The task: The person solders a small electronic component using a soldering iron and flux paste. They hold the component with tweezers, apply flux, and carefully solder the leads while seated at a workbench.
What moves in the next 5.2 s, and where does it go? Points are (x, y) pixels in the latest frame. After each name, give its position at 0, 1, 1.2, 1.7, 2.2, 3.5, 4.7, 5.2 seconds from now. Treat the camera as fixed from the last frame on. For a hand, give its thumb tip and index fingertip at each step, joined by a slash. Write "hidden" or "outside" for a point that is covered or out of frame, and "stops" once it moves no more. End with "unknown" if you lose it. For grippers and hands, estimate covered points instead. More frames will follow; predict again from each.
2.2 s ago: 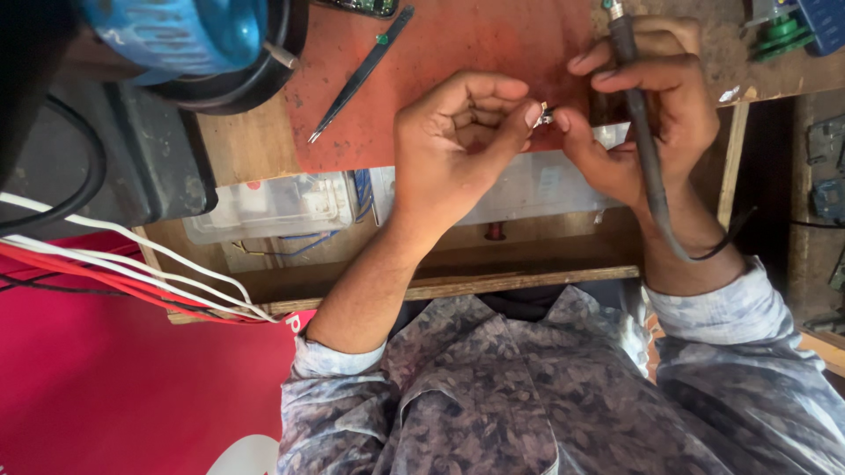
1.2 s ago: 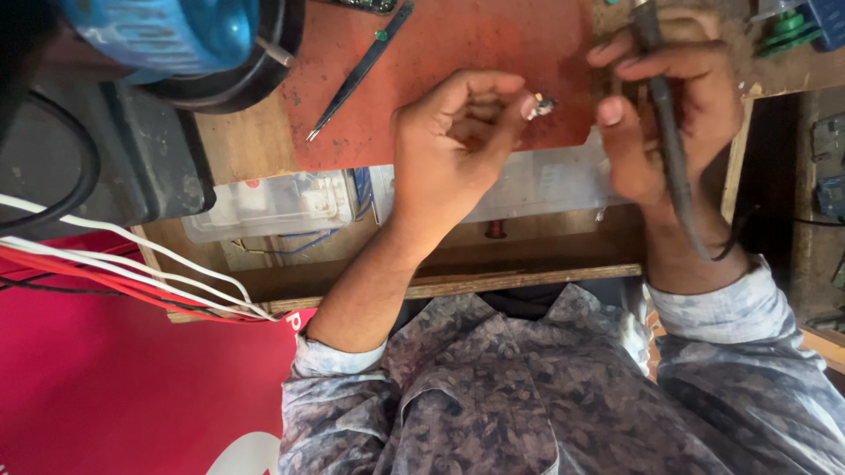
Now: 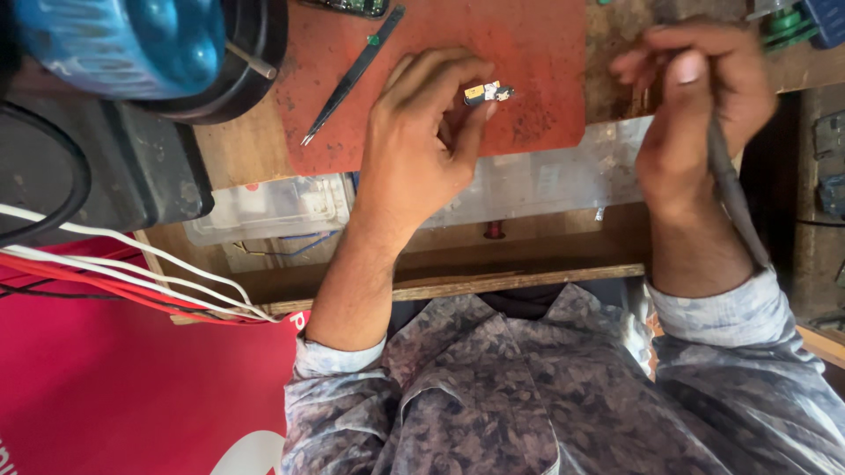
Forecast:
black soldering iron: (714, 139) (787, 183) (743, 159) (662, 146) (659, 156) (626, 167) stops
black tweezers: (353, 75) (359, 60) (353, 69) (395, 114) (427, 130) (420, 136) stops
left hand: (488, 102)/(489, 66) (364, 66)/(351, 59) (359, 74)/(345, 68) (428, 115)/(406, 103) (444, 119)/(440, 119) (447, 121)/(442, 124) (453, 115)/(447, 118) (449, 121)/(445, 124)
right hand: (695, 61)/(667, 41) (835, 85)/(809, 47) (751, 78)/(738, 39) (587, 96)/(591, 74) (571, 119)/(580, 102) (545, 127)/(559, 112) (548, 118)/(563, 105) (543, 121)/(556, 106)

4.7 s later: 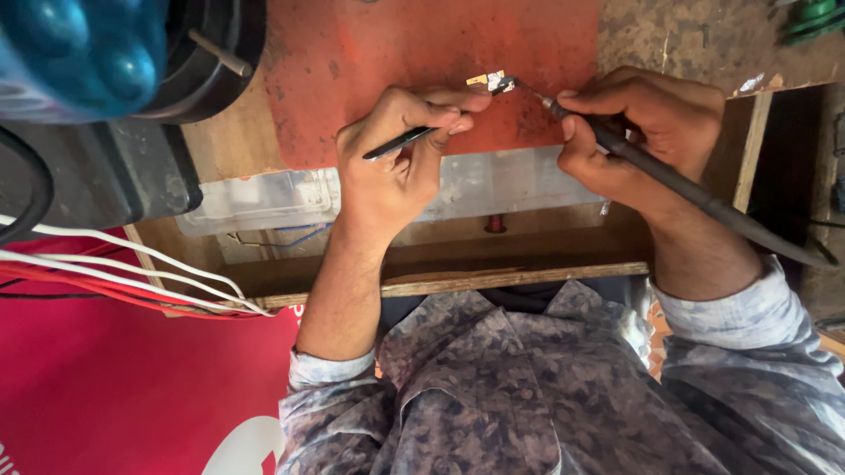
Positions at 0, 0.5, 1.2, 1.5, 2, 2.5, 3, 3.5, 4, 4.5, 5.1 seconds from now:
black soldering iron: (647, 164) (644, 167) (661, 120) (657, 84) (652, 79) (654, 82) (674, 145) (666, 155) (651, 165) (662, 161) (661, 159)
right hand: (560, 112)/(578, 97) (555, 115)/(570, 99) (608, 75)/(623, 57) (621, 34)/(622, 16) (610, 35)/(612, 8) (613, 34)/(614, 8) (596, 107)/(610, 81) (578, 107)/(586, 94) (574, 122)/(586, 102) (573, 106)/(584, 95) (575, 100)/(581, 93)

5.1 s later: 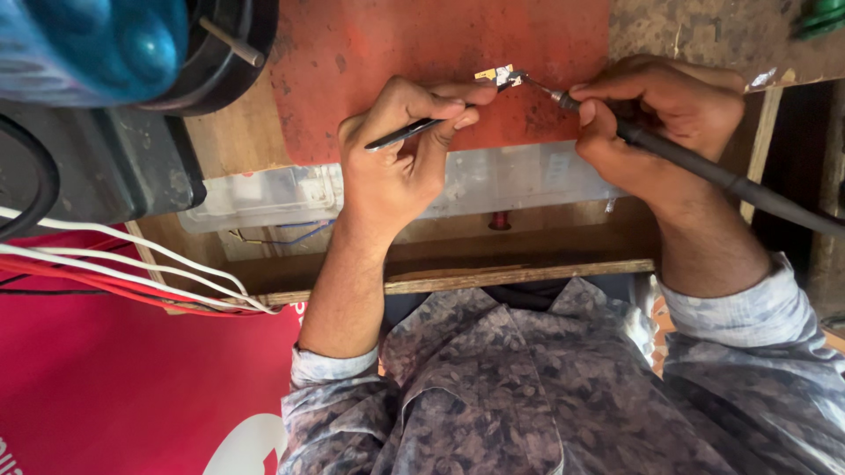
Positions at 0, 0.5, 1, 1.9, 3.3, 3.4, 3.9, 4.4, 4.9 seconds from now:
black soldering iron: (668, 150) (667, 153) (665, 156) (663, 147) (613, 129) (628, 127) (660, 159) (653, 160) (657, 155)
black tweezers: (426, 121) (426, 122) (426, 121) (411, 119) (408, 106) (414, 105) (423, 105) stops
small circuit board component: (502, 77) (501, 76) (502, 77) (507, 79) (522, 81) stops
left hand: (458, 106)/(451, 112) (456, 106)/(450, 111) (457, 104)/(450, 110) (450, 107)/(433, 106) (448, 94)/(425, 85) (453, 98)/(431, 90) (453, 94)/(443, 92) stops
right hand: (581, 91)/(587, 84) (581, 100)/(589, 87) (581, 104)/(592, 91) (583, 100)/(595, 73) (564, 81)/(564, 45) (571, 97)/(588, 59) (572, 106)/(590, 97) (569, 106)/(579, 97) (567, 100)/(577, 88)

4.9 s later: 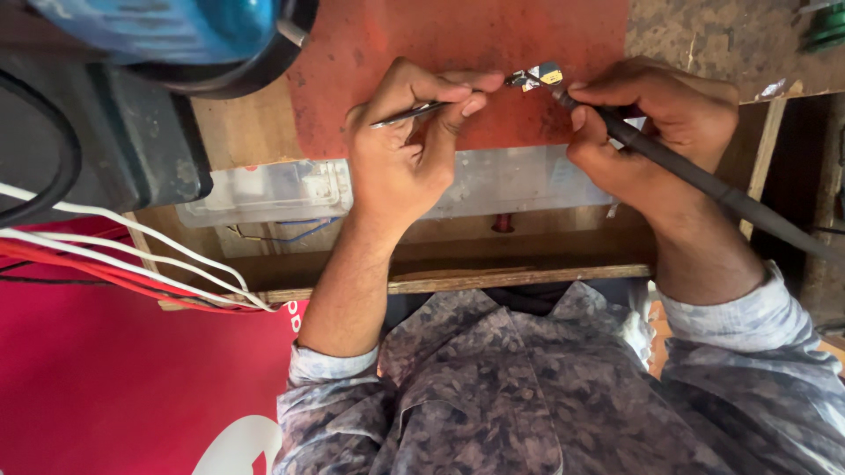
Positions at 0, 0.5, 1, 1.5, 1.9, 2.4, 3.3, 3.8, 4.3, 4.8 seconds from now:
black soldering iron: (664, 157) (698, 115) (696, 83) (693, 53) (692, 50) (690, 49) (724, 68) (685, 152) stops
right hand: (576, 101)/(587, 90) (628, 46)/(650, 29) (653, 10)/outside outside/(627, 25) outside/(626, 26) outside/(625, 34) outside/(645, 29) (595, 108)/(607, 93) (579, 100)/(597, 91) (583, 93)/(600, 89)

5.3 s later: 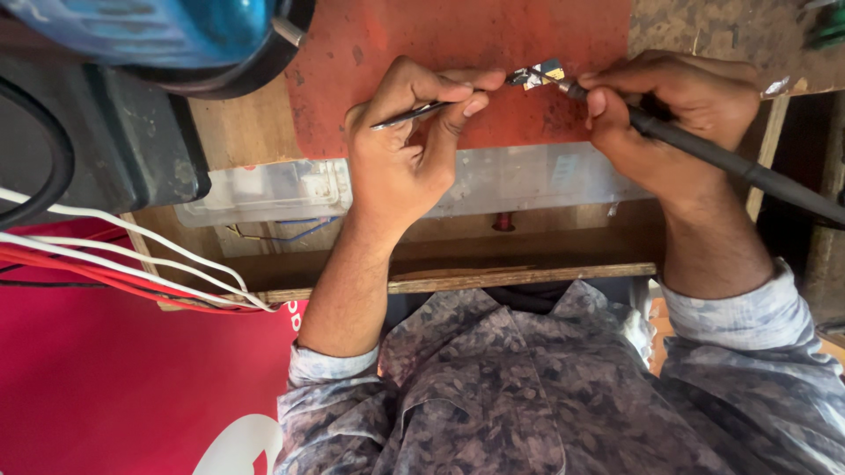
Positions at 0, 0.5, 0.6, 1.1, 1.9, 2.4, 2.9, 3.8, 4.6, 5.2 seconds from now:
black soldering iron: (684, 140) (681, 142) (680, 143) (693, 133) (700, 73) (701, 76) (688, 134) (687, 136) (678, 143) (692, 137)
right hand: (587, 88)/(601, 87) (579, 87)/(596, 82) (579, 89)/(597, 82) (614, 70)/(631, 55) (655, 18)/(632, 9) (658, 14)/(631, 11) (612, 95)/(619, 77) (605, 93)/(610, 79) (597, 100)/(603, 83) (648, 70)/(644, 32)

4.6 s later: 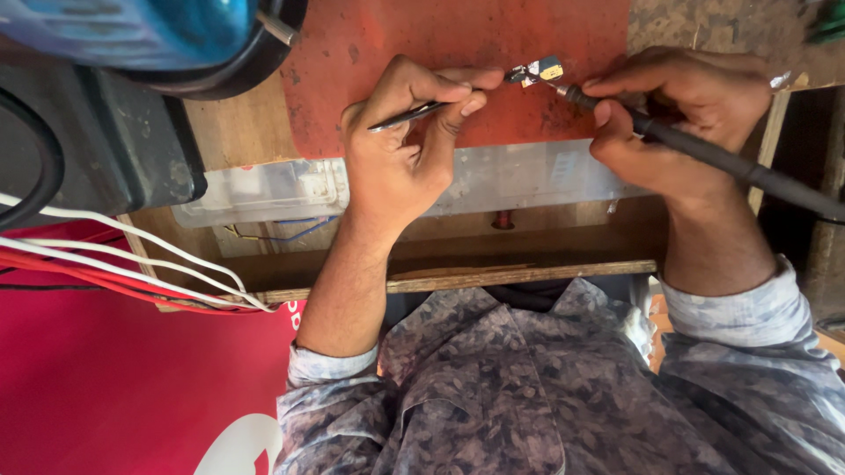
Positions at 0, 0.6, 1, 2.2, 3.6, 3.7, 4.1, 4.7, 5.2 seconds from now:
black soldering iron: (680, 140) (695, 133) (625, 126) (588, 139) (668, 164) (661, 171) stops
black tweezers: (434, 104) (436, 104) (428, 96) (409, 93) (444, 114) stops
small circuit board component: (535, 73) (537, 72) (539, 68) (510, 75) (518, 75) stops
left hand: (462, 91)/(458, 96) (464, 93)/(458, 96) (470, 76)/(451, 81) (440, 85)/(415, 87) (476, 106)/(478, 104) stops
right hand: (598, 96)/(604, 79) (650, 65)/(646, 27) (559, 86)/(582, 47) (518, 105)/(539, 66) (590, 114)/(607, 108) (589, 119)/(605, 111) (586, 120)/(602, 112) stops

